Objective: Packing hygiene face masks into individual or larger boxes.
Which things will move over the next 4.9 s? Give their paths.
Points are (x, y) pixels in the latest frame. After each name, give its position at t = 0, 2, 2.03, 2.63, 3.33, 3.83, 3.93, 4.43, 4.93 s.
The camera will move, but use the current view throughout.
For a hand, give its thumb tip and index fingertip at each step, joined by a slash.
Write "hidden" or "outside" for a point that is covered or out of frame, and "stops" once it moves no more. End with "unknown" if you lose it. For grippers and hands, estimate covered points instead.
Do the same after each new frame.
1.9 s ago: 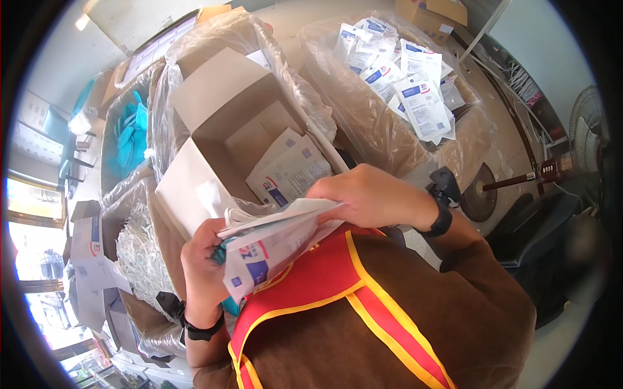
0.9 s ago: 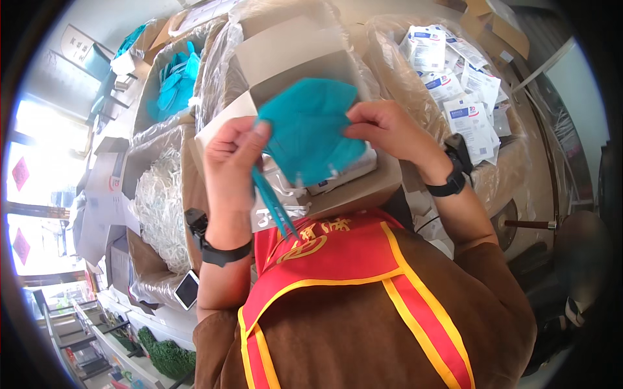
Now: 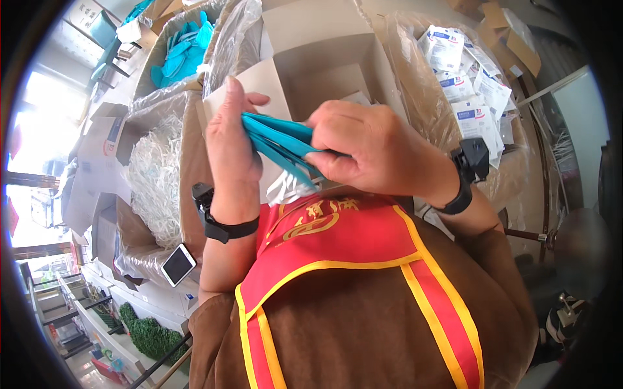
stack of teal face masks: (280, 141) (306, 172) (306, 171) (300, 177) (301, 187) (264, 176) (257, 179) (274, 211) (288, 225)
white printed mask wrapper: hidden (348, 138) (348, 137) (367, 107) (342, 149) (337, 147) (364, 150) (365, 164) (387, 111)
left hand: (229, 83)/(259, 93) (312, 114)/(307, 109) (309, 112)/(304, 107) (286, 97)/(285, 112) (311, 124)/(311, 123) (265, 104)/(262, 109) (264, 119)/(258, 109) (317, 165)/(327, 141) (326, 177)/(330, 152)
right hand: (316, 157)/(334, 146) (350, 103)/(345, 98) (351, 104)/(346, 98) (336, 159)/(337, 153) (338, 124)/(339, 110) (386, 171)/(396, 173) (385, 125)/(393, 126) (369, 117)/(379, 112) (327, 161)/(325, 148)

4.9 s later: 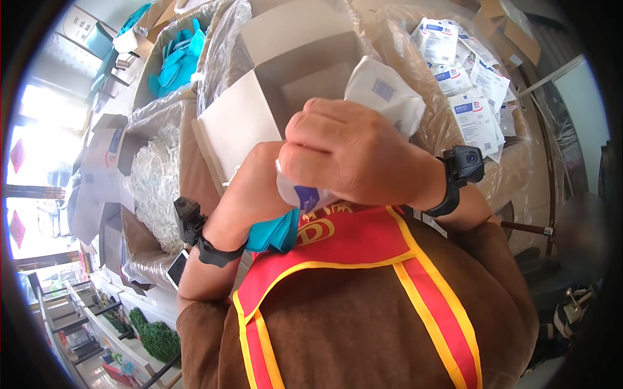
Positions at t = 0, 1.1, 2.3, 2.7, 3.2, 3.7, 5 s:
stack of teal face masks: (274, 231) (263, 165) (222, 179) (255, 181) (281, 160) (207, 204) (259, 169)
white printed mask wrapper: (370, 112) (485, 55) hidden (446, 56) stops
teal folded face mask: hidden (282, 85) (448, 53) (284, 105) hidden hidden hidden
left hand: (311, 183)/(314, 157) (266, 98)/(256, 92) (213, 115)/(214, 109) (234, 92)/(243, 85) (227, 103)/(261, 108) (153, 148)/(165, 166) (243, 94)/(243, 114)
right hand: (305, 169)/(298, 157) (511, 78)/(516, 74) (490, 87)/(492, 80) (346, 104)/(354, 98) (311, 156)/(316, 151) (306, 112)/(303, 105) (350, 186)/(360, 184)

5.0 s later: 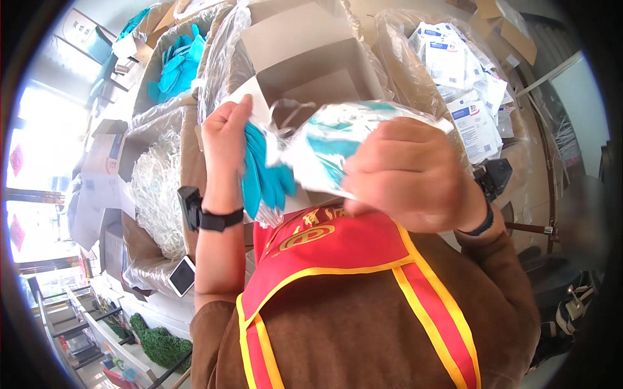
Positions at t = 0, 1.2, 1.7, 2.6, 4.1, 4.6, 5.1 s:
stack of teal face masks: (264, 175) (248, 179) (280, 170) (323, 170) (148, 107) (217, 158) (320, 224)
white printed mask wrapper: (355, 144) (476, 102) (478, 117) stops
teal folded face mask: (346, 136) (284, 92) (340, 89) hidden hidden hidden hidden
left hand: (247, 101)/(247, 120) (236, 117)/(236, 116) (283, 101)/(284, 98) (290, 144)/(280, 130) (129, 136)/(163, 93) (211, 187)/(252, 156) (276, 227)/(307, 197)
right hand: (357, 191)/(366, 188) (492, 67)/(493, 74) (383, 84)/(378, 52) (350, 169)/(319, 109) (326, 166)/(322, 166) (344, 167)/(340, 164) (330, 171)/(330, 160)

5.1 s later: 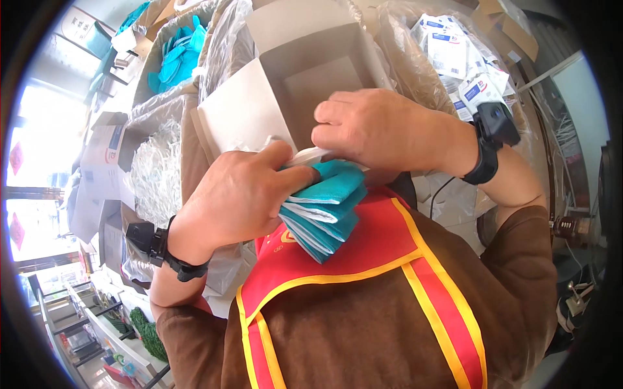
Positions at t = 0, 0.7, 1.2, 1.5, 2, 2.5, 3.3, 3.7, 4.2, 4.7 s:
stack of teal face masks: (323, 206) (245, 208) (233, 199) (229, 187) (309, 194) (224, 171) (293, 195) (308, 219) (306, 205) (330, 207)
left hand: (277, 211)/(310, 179) (234, 217)/(227, 184) (221, 205)/(217, 182) (214, 193)/(214, 170) (284, 202)/(295, 166) (204, 181)/(207, 158) (261, 202)/(284, 179) (283, 207)/(308, 194) (269, 200)/(293, 182) (292, 191)/(307, 177)
right hand: (333, 151)/(333, 141) (437, 208)/(451, 194) (454, 198)/(463, 190) (461, 197)/(465, 196) (365, 172)/(369, 196) (424, 186)/(434, 201) (353, 98)/(346, 115) (310, 170)/(284, 154) (324, 160)/(332, 174) (326, 156)/(321, 161)

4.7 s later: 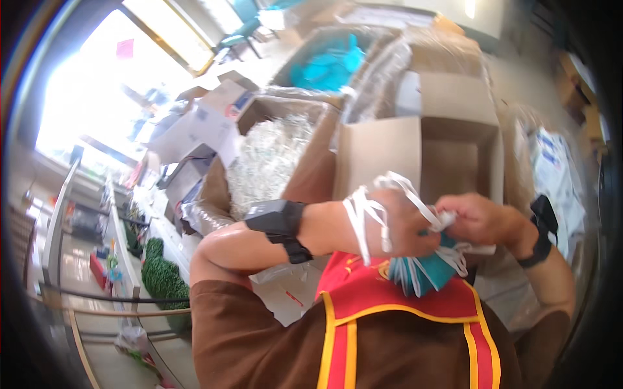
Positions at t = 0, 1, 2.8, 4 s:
stack of teal face masks: (426, 265) (301, 129) (414, 248) (442, 146)
left hand: (407, 239)/(425, 234) (296, 140)/(296, 123) (386, 237)/(414, 209) (418, 125)/(446, 107)
right hand: (443, 226)/(436, 227) (517, 235)/(513, 255) (462, 244)/(461, 264) (446, 156)/(422, 180)

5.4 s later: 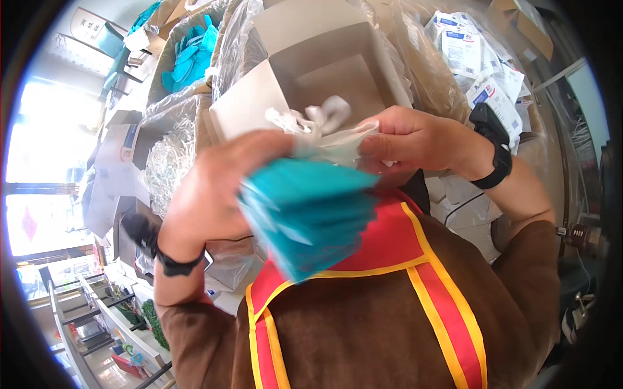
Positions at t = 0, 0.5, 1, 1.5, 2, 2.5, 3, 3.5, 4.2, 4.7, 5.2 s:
stack of teal face masks: (307, 214) (244, 178) (142, 162) (198, 126) (270, 189) (273, 128) (227, 104) (301, 126) (312, 147) (359, 63) (353, 97)
left hand: (266, 190)/(274, 140) (219, 177)/(212, 153) (158, 172)/(160, 155) (198, 143)/(213, 125) (240, 163)/(246, 145) (215, 127)/(216, 107) (232, 110)/(212, 91) (281, 131)/(276, 104) (317, 113)/(293, 64) (265, 133)/(257, 83) (315, 122)/(347, 96)
right hand: (357, 145)/(374, 172) (442, 193)/(459, 217) (387, 119)/(381, 149) (276, 164)/(276, 174) (335, 173)/(334, 191) (445, 212)/(445, 230) (462, 244)/(458, 246) (466, 185)/(461, 176) (374, 133)/(343, 101) (376, 45)/(361, 29) (361, 74)/(341, 75)

